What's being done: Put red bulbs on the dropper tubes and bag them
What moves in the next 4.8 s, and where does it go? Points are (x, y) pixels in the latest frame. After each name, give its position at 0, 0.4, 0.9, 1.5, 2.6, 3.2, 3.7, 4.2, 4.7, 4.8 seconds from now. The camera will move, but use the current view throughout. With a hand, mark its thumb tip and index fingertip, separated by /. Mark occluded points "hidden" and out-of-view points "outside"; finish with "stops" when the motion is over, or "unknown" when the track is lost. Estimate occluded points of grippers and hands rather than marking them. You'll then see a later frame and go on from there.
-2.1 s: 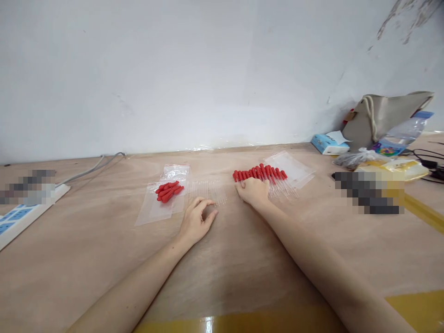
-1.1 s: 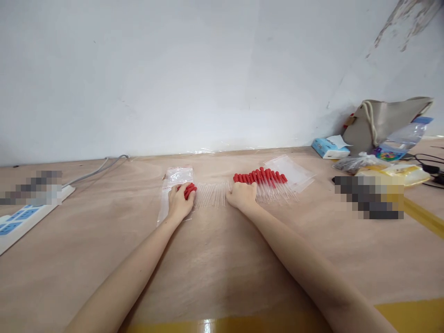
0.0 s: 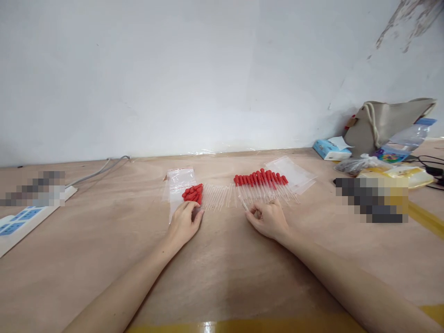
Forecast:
red rubber bulb: (205, 199) (205, 199) (205, 200) (212, 203) (218, 220) (220, 226) (219, 218) (249, 180) hidden hidden
clear dropper tube: (246, 207) (245, 208) (246, 209) (246, 203) (231, 219) (230, 224) (233, 218) (251, 190) hidden hidden
left hand: (201, 212)/(200, 209) (207, 213)/(205, 211) (206, 206)/(203, 207) (211, 207)/(212, 201) (220, 222)/(224, 219) (224, 229)/(224, 229) (221, 223)/(222, 212) (218, 225)/(222, 220) (203, 200)/(201, 201) (200, 194)/(198, 191)
right hand: (250, 212)/(254, 217) (249, 213)/(254, 219) (250, 212)/(254, 218) (251, 208)/(251, 212) (242, 220)/(235, 219) (241, 222)/(234, 224) (237, 219)/(236, 221) (254, 185)/(257, 192) (239, 191)/(240, 195) (236, 192)/(238, 196)

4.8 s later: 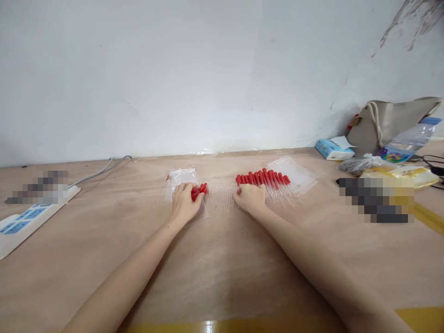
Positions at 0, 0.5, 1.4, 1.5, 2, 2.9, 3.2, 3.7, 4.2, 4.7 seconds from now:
red rubber bulb: hidden (201, 186) (222, 217) (221, 217) (222, 217) (224, 225) (233, 202) (252, 179) hidden hidden
clear dropper tube: hidden (234, 193) (240, 204) (238, 211) (234, 218) (234, 223) (246, 207) (254, 189) hidden hidden
left hand: (202, 193)/(200, 190) (206, 186)/(203, 187) (225, 219)/(227, 215) (226, 219)/(227, 216) (225, 219)/(226, 218) (229, 226)/(228, 226) (223, 220)/(225, 206) (223, 224)/(228, 218) (225, 225)/(228, 223) (214, 210)/(213, 210)
right hand: (238, 192)/(240, 195) (237, 192)/(239, 196) (247, 207)/(243, 203) (248, 214)/(241, 210) (244, 221)/(238, 219) (240, 222)/(236, 223) (253, 208)/(251, 211) (253, 185)/(255, 190) (233, 194)/(237, 196) (238, 191)/(241, 195)

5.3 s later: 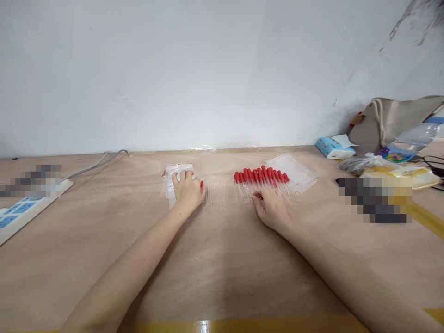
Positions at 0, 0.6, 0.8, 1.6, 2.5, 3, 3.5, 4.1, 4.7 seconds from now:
red rubber bulb: (202, 185) (217, 219) (216, 216) (218, 220) (232, 181) (225, 181) stops
clear dropper tube: (250, 196) (237, 206) (228, 213) (229, 218) (235, 190) (226, 195) stops
red rubber bulb: hidden hidden hidden hidden hidden hidden (182, 187) (186, 183) (220, 219)
clear dropper tube: hidden hidden hidden hidden hidden hidden (231, 191) (246, 195) (237, 206)
left hand: (204, 184)/(201, 186) (222, 221)/(220, 217) (221, 217)/(223, 215) (222, 220)/(222, 222) (208, 205)/(206, 198) (201, 199)/(197, 194) (189, 185)/(184, 186) (184, 184)/(181, 187) (221, 221)/(224, 220)
right hand: (254, 197)/(254, 198) (245, 212)/(240, 209) (241, 218)/(235, 216) (239, 217)/(232, 219) (240, 191)/(242, 198) (235, 185)/(239, 188) (234, 188)/(236, 194) (251, 195)/(252, 198) (248, 210)/(243, 208)

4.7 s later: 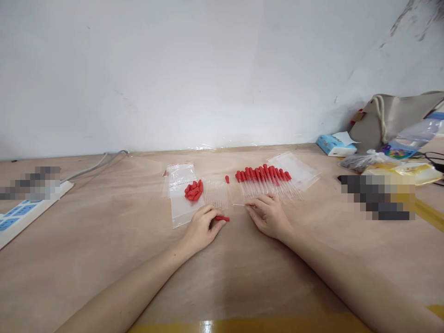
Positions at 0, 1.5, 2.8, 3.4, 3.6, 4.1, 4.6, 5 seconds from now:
red rubber bulb: (223, 218) (221, 222) (234, 176) stops
clear dropper tube: (240, 205) (233, 220) hidden hidden (240, 189) stops
red rubber bulb: hidden hidden hidden (188, 195) (173, 190) (182, 182) (219, 222) (222, 213)
clear dropper tube: hidden hidden (225, 190) (233, 197) (247, 193) (245, 201) (240, 211) (235, 214)
left hand: (224, 221)/(227, 219) (227, 222)/(228, 223) (223, 222)/(224, 222) (199, 195)/(195, 196) (187, 187)/(180, 189) (183, 184)/(179, 189) (220, 224)/(222, 218) (223, 216)/(225, 214)
right hand: (251, 208)/(246, 206) (239, 218)/(237, 222) (227, 192)/(231, 194) (234, 190)/(236, 195) (248, 194)/(248, 197) (254, 206)/(246, 203) (250, 214)/(246, 213) (245, 216)/(240, 215)

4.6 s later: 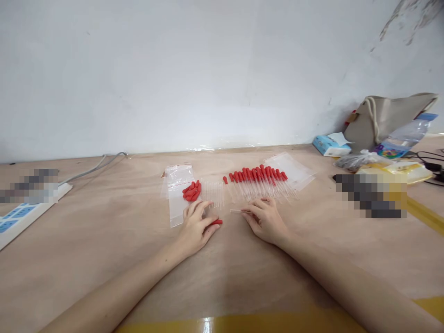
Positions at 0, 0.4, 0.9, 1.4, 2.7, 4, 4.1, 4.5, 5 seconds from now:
red rubber bulb: (216, 222) (219, 213) (220, 219) (219, 223) (226, 178) stops
clear dropper tube: (237, 211) (232, 213) (230, 220) (229, 221) (227, 188) hidden hidden hidden hidden
red rubber bulb: hidden hidden hidden hidden hidden (190, 181) (190, 179) (223, 221) (221, 215)
clear dropper tube: hidden hidden hidden hidden hidden (251, 195) (248, 196) (240, 208) (233, 216)
left hand: (217, 223)/(219, 218) (220, 215)/(223, 214) (222, 220)/(224, 223) (225, 223)/(225, 225) (220, 220)/(221, 223) (192, 180)/(186, 186) (193, 181)/(188, 184) (225, 226)/(226, 218) (224, 218)/(224, 215)
right hand: (247, 213)/(243, 213) (242, 216)/(237, 215) (239, 220)/(233, 220) (236, 220)/(231, 222) (224, 189)/(228, 192) (253, 203)/(250, 199) (253, 204)/(248, 197) (249, 212)/(243, 209) (243, 218)/(237, 215)

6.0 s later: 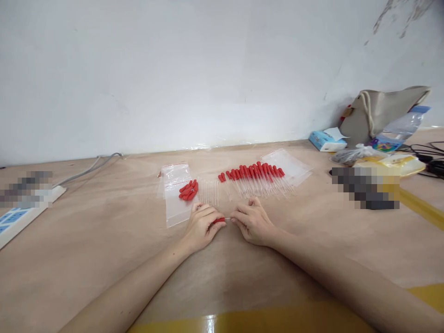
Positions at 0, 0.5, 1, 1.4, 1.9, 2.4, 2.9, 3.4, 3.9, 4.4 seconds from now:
red rubber bulb: (219, 220) (226, 196) (231, 176) hidden hidden hidden hidden hidden hidden hidden
clear dropper tube: (229, 218) (238, 204) (234, 185) hidden hidden hidden hidden hidden hidden hidden
red rubber bulb: hidden hidden hidden hidden (182, 191) (182, 192) (185, 187) (219, 213) (219, 209) (219, 215)
clear dropper tube: hidden hidden hidden hidden (216, 192) (234, 187) (246, 193) (240, 202) (233, 212) (231, 215)
left hand: (226, 222)/(225, 222) (216, 213)/(212, 197) (218, 219)/(218, 217) (222, 216)/(225, 205) (190, 191)/(185, 189) (189, 190)/(185, 193) (185, 189)/(183, 190) (221, 217)/(225, 213) (221, 211)/(223, 209) (223, 215)/(224, 215)
right hand: (236, 218)/(232, 220) (244, 205)/(245, 209) (232, 183)/(236, 189) (221, 187)/(226, 191) (219, 188)/(223, 189) (237, 188)/(239, 192) (250, 197)/(252, 200) (247, 208)/(244, 205) (242, 215)/(236, 213) (241, 217)/(235, 217)

